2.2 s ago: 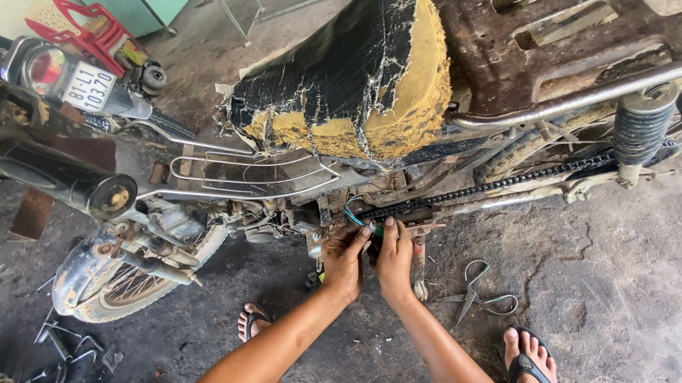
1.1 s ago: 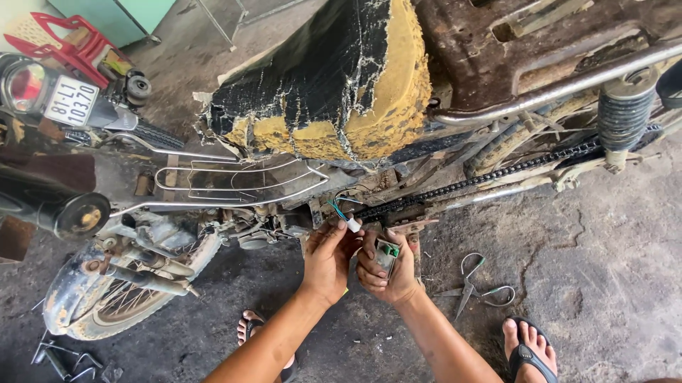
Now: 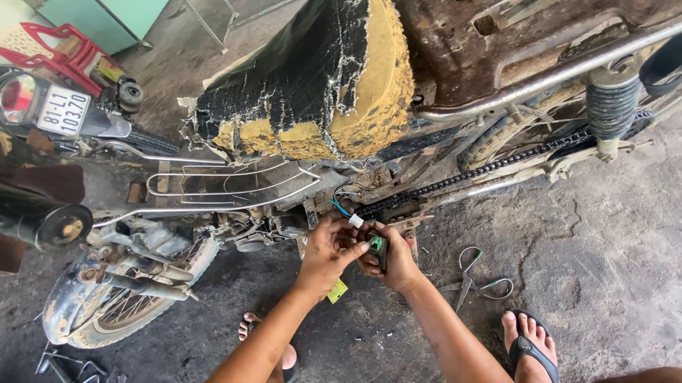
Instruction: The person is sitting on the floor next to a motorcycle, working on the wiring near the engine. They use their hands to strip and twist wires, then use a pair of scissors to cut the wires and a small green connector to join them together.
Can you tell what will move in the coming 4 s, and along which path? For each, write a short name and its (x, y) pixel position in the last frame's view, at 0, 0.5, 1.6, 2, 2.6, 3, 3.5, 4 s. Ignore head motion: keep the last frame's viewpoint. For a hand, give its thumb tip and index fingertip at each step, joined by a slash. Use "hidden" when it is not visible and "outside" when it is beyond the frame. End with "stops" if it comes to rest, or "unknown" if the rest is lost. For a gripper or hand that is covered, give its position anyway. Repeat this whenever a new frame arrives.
large metal scissors: (472, 283) (472, 283) (472, 283) (471, 278) (474, 262) (408, 273) (310, 359) (288, 380)
grey metal module with green socket: (376, 249) (375, 247) (351, 251) (351, 254) (341, 256) (330, 255) (332, 253) (335, 252)
left hand: (365, 247)/(353, 215) (369, 246)/(354, 215) (355, 248)/(338, 198) (354, 255)/(342, 205) (343, 256)/(343, 238) (332, 256)/(329, 240) (332, 254)/(334, 234) (333, 251)/(336, 233)
right hand: (381, 223)/(363, 236) (382, 223)/(364, 228) (465, 268)/(475, 282) (453, 285)/(482, 293) (459, 262)/(460, 264) (408, 238)/(404, 231) (354, 261)/(360, 255) (348, 262)/(350, 252)

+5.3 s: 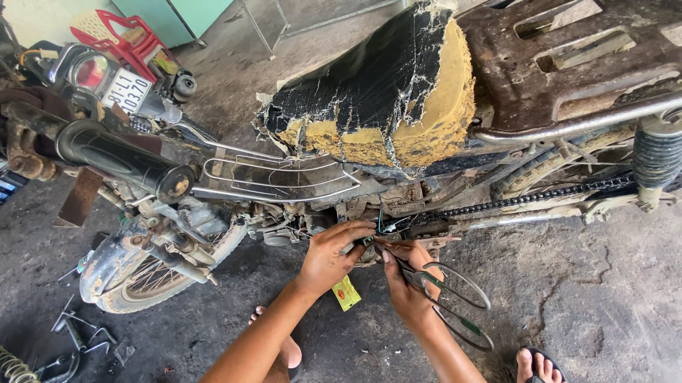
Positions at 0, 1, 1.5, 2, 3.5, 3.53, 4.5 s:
large metal scissors: (430, 289) (426, 291) (435, 281) (434, 279) (481, 304) stops
grey metal module with green socket: (367, 249) (367, 250) (368, 250) (369, 252) (410, 269) (411, 268) (399, 254)
white plug with blue and green wires: (388, 227) (388, 227) (388, 227) (388, 227) (390, 251) (390, 251) (385, 232)
left hand: (364, 247)/(372, 230) (366, 249)/(373, 231) (365, 249)/(371, 233) (368, 250)/(375, 233) (383, 255)/(383, 233) (383, 255)/(383, 233) (374, 232)/(375, 226)
right hand: (386, 254)/(389, 246) (385, 257)/(388, 249) (391, 253)/(390, 250) (390, 252)/(390, 252) (429, 258)/(417, 247) (429, 259)/(417, 246) (395, 259)/(410, 234)

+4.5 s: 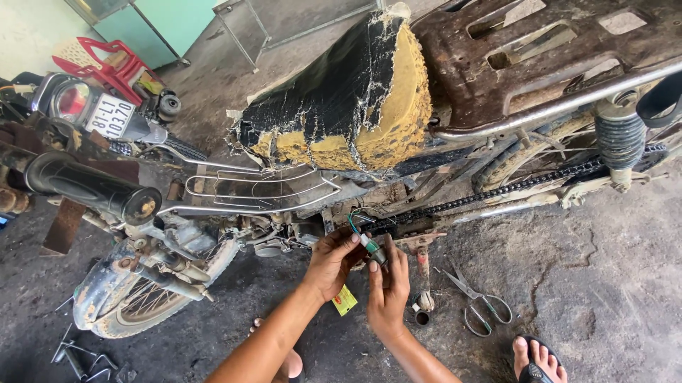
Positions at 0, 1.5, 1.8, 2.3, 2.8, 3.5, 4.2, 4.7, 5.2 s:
grey metal module with green socket: (379, 257) (379, 256) (373, 261) (389, 251) (397, 235) hidden hidden hidden (397, 243)
white plug with blue and green wires: (362, 237) (364, 239) (363, 241) (378, 234) (396, 222) (398, 229) (405, 233) stops
left hand: (355, 238)/(357, 232) (362, 245)/(362, 243) (363, 249)/(362, 250) (360, 227)/(361, 228) (349, 222)/(358, 222) (334, 217)/(343, 206) (356, 222)/(356, 214) (354, 223)/(357, 213) (347, 218)/(354, 215)
right hand: (375, 263)/(389, 237) (369, 260)/(375, 243) (364, 263)/(375, 242) (378, 247)/(384, 234) (394, 227)/(396, 228) (395, 232)/(394, 230) (401, 237)/(399, 236) (397, 240)/(396, 239) (399, 243)/(406, 242)

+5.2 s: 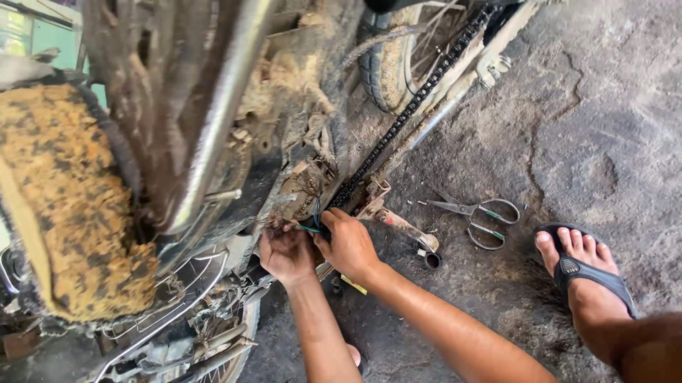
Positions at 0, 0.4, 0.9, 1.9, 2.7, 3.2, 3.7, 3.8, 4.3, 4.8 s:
large metal scissors: (474, 215) (474, 215) (474, 215) (474, 215) (474, 215) (474, 215) (479, 218) (471, 231) (302, 324) (272, 300)
grey metal module with green socket: (323, 229) (326, 218) hidden hidden (300, 188) (324, 213) stops
white plug with blue and green wires: (313, 227) (304, 221) (282, 218) hidden (284, 201) (308, 211) stops
left hand: (262, 231)/(269, 222) (264, 234)/(265, 230) (257, 229)/(256, 217) (241, 243)/(243, 238) (245, 242)/(249, 237) (245, 239)/(249, 237) (240, 245)/(243, 242) (241, 245)/(244, 243) (250, 237)/(248, 238) (253, 233)/(257, 229)
right hand: (317, 237)/(325, 228) (307, 232)/(317, 226) (257, 240)/(260, 230) (256, 220)/(247, 204) (261, 227)/(268, 202) (456, 221)/(461, 209) (487, 243)/(502, 220) (457, 246)/(482, 247) (284, 346)/(301, 347) (253, 292)/(273, 317)

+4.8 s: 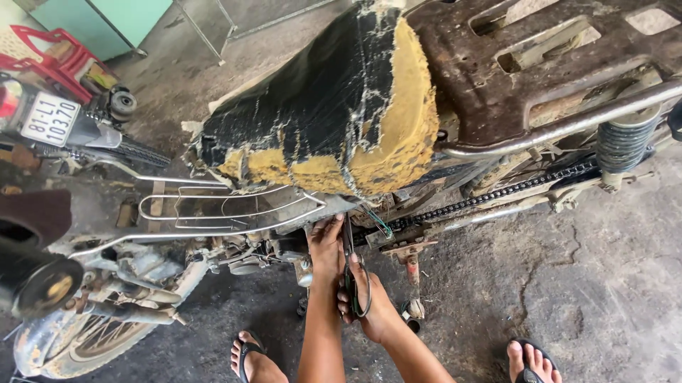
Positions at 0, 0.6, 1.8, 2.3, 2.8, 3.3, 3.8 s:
right hand: (355, 254)/(347, 285) (349, 249)/(353, 268) stops

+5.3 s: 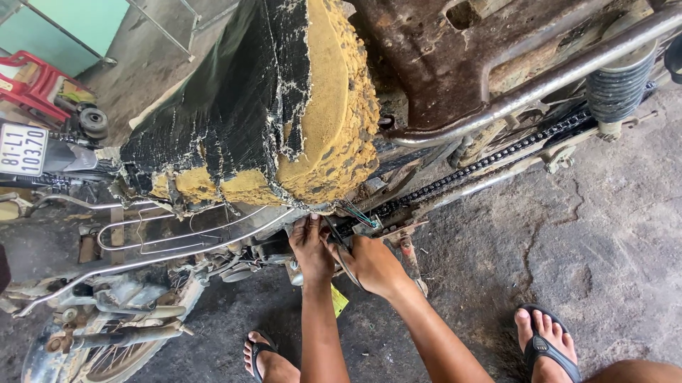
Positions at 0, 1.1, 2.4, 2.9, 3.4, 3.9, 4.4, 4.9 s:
left hand: (316, 216)/(320, 223) (315, 218)/(317, 222) (318, 217)/(320, 225) (318, 219)/(317, 218) (315, 216)/(316, 217) (312, 214)/(315, 217) (311, 215)/(315, 217) (312, 215)/(314, 210)
right hand: (333, 247)/(357, 260) (340, 259)/(350, 255) (331, 253)/(350, 254) (337, 252)/(345, 268) (330, 251)/(351, 263) (344, 257)/(356, 248) (346, 261)/(356, 245) (351, 258)/(360, 243)

